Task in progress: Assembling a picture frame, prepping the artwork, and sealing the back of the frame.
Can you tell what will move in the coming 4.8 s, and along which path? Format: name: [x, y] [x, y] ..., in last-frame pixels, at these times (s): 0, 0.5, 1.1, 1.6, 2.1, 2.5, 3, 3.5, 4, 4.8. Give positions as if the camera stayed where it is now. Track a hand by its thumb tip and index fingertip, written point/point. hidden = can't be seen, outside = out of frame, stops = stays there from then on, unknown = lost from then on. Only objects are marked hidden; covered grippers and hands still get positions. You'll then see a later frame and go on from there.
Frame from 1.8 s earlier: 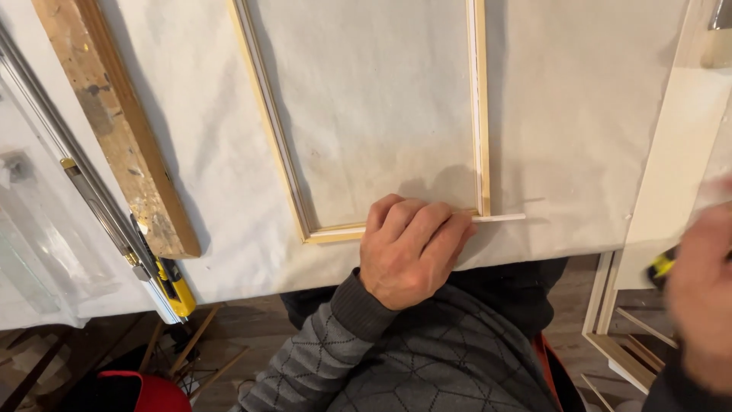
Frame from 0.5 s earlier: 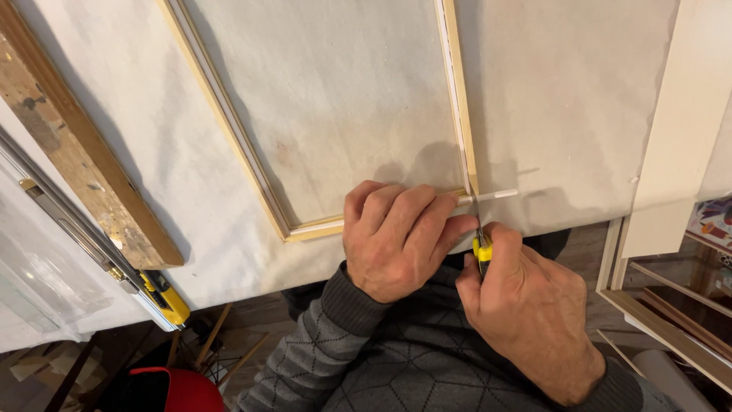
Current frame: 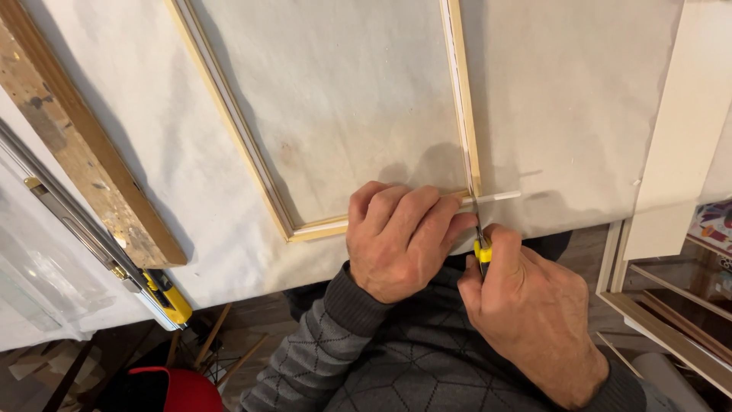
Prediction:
large black and yellow utility knife: [483, 252] [484, 253] [484, 252] [485, 252] [485, 252] [481, 251] [485, 250] [560, 216] [570, 217] [555, 219]
long thin white strip: [403, 212] [402, 211] [401, 212] [400, 214] [399, 215] [396, 216] [377, 219] [385, 225] [394, 221] [386, 218]
left hand: [469, 213]/[453, 197] [470, 213]/[451, 196] [463, 210]/[451, 194] [463, 211]/[452, 196] [462, 213]/[451, 196] [458, 214]/[449, 195] [458, 216]/[450, 199] [458, 225]/[455, 209] [456, 217]/[453, 204] [468, 220]/[467, 202]
right hand: [469, 261]/[492, 239] [469, 260]/[491, 238] [472, 259]/[494, 243] [473, 262]/[496, 247] [474, 262]/[499, 249] [470, 260]/[494, 250] [470, 262]/[498, 246] [543, 213]/[550, 196] [550, 217]/[551, 196] [534, 221]/[538, 196]

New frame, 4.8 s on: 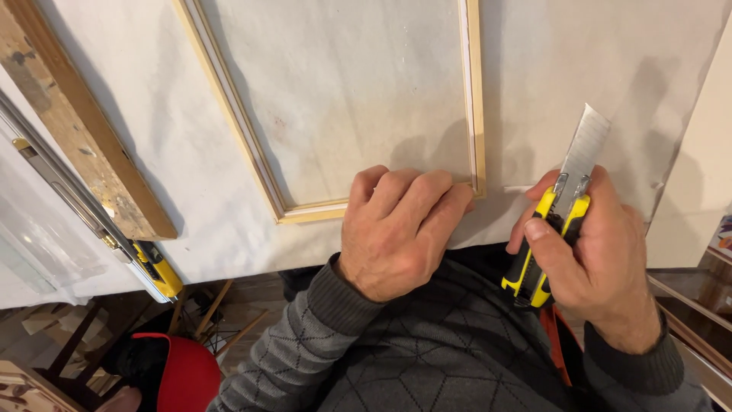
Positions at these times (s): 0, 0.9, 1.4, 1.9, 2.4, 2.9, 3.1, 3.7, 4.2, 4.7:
large black and yellow utility knife: [557, 215] [584, 211] [478, 155] [484, 165] outside outside outside outside outside outside
long thin white strip: [380, 199] [363, 211] [348, 215] [348, 219] [347, 223] [495, 296] [540, 285] [505, 274] [546, 251] [502, 262]
long cream mat board strip: [702, 160] [702, 160] [702, 160] [702, 160] [702, 160] [702, 160] [702, 160] outside [724, 149] [724, 149]
left hand: [464, 208]/[464, 189] [359, 235]/[348, 226] [372, 233]/[360, 218] [379, 228]/[370, 217] [374, 223]/[367, 222] [498, 298]/[518, 301] [548, 298]/[576, 295] [522, 287]/[557, 269] [583, 247]/[646, 229] [491, 257]/[551, 244]
right hand: [535, 215]/[541, 190] [567, 228]/[563, 183] [476, 171]/[480, 140] [481, 183]/[486, 150] [720, 201]/[727, 177] outside [666, 281]/[712, 282] [708, 229]/outside outside [725, 235]/outside

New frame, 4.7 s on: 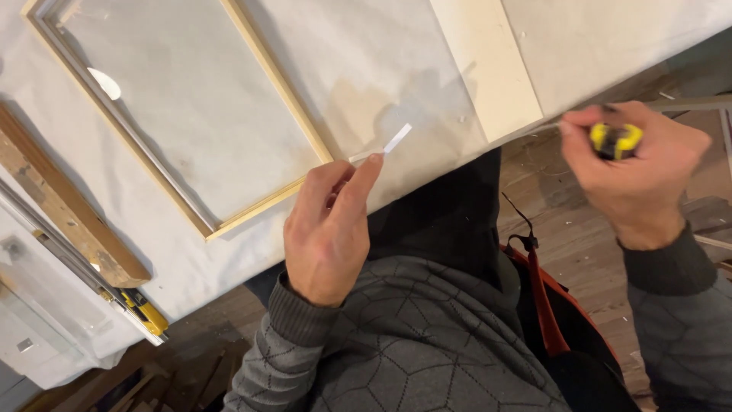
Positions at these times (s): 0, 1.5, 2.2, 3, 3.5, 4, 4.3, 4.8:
large black and yellow utility knife: [614, 137] [557, 102] [728, 6] [525, 178] [509, 178] [503, 178] stops
long thin white strip: [355, 183] [281, 247] [371, 210] [418, 149] stops
left hand: [356, 187]/[372, 154] [287, 245]/[274, 228] [371, 218]/[388, 190] [457, 144]/[481, 103] stops
right hand: [567, 125]/[580, 116] [493, 124]/[515, 119] [670, 34]/[671, 53] [533, 198]/[555, 144] [525, 199]/[537, 157] [522, 202]/[529, 161] [520, 204]/[525, 159] [519, 209]/[522, 161]

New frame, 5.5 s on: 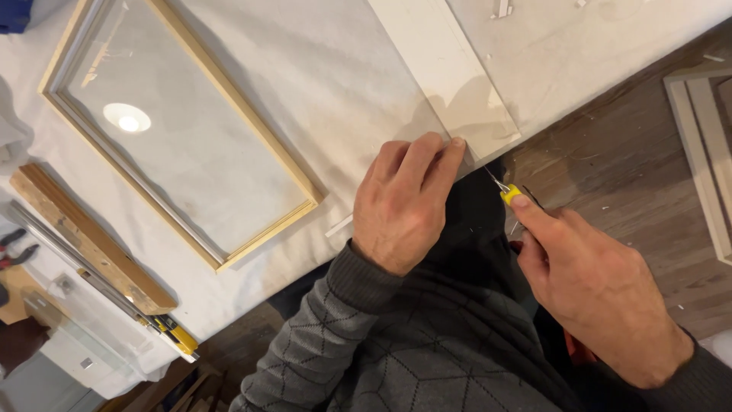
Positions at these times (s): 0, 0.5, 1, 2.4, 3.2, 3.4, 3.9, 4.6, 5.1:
large black and yellow utility knife: [515, 200] [556, 231] [370, 144] [359, 145] stops
long thin white strip: [395, 190] [361, 268] [303, 308] [302, 268] [285, 234] [284, 236] [273, 239] [283, 237] [283, 239]
left hand: [443, 176]/[457, 137] [414, 254]/[397, 227] [343, 304]/[294, 278] [236, 294]/[178, 281] [241, 281]/[212, 262] [243, 280]/[216, 265] [322, 238]/[296, 211] [327, 222]/[313, 207] [310, 237]/[284, 228]
right hand: [524, 244]/[521, 200] [513, 255]/[538, 223] [388, 198]/[364, 165] [366, 238]/[370, 239] [340, 199]/[337, 192] [339, 198]/[332, 198] [356, 196]/[324, 187] [360, 204]/[323, 192] [352, 201]/[321, 189]

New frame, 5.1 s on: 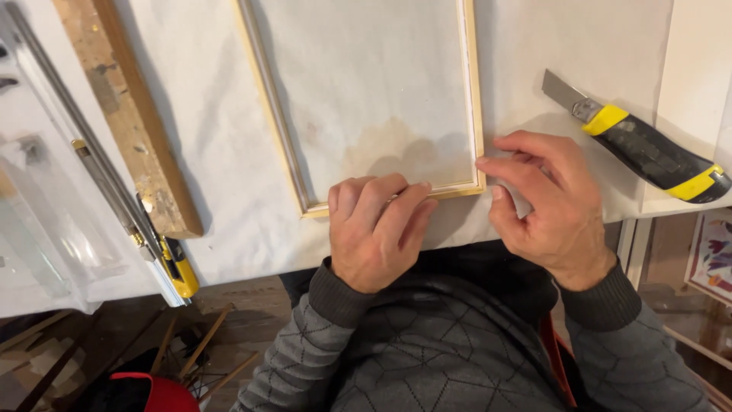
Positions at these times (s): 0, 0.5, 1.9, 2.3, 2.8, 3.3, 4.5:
long thin white strip: [395, 196] [385, 201] [386, 198] [386, 198] [386, 198] [382, 203] [381, 218]
left hand: [430, 205]/[425, 185] [417, 208]/[413, 198] [308, 219]/[292, 207] [313, 223]/[284, 200] [318, 220]/[295, 197] [312, 224]/[297, 207] [328, 238]/[278, 194]
right hand: [499, 183]/[484, 159] [467, 138]/[491, 96] [501, 187]/[501, 160] [476, 207]/[475, 171] [459, 207]/[471, 168] [455, 199]/[484, 160] [458, 208]/[478, 161]

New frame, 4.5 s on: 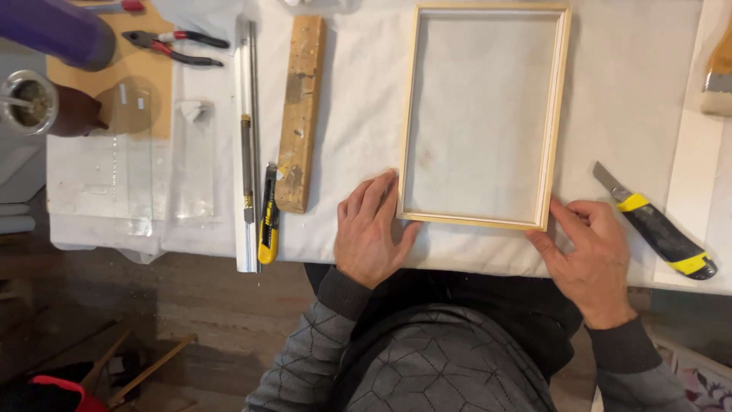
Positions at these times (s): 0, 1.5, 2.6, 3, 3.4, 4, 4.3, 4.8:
wooden picture frame with glass: [483, 117] [572, 37] outside outside outside outside outside outside
left hand: [416, 228]/[395, 180] [437, 151]/[434, 138] [465, 61]/[453, 62] [472, 58]/[455, 63] [476, 60]/[458, 66] [477, 58]/[457, 65] [476, 60]/[457, 66] [475, 63]/[457, 68]
right hand: [525, 233]/[550, 200] [668, 194]/[649, 171] outside outside outside outside outside outside

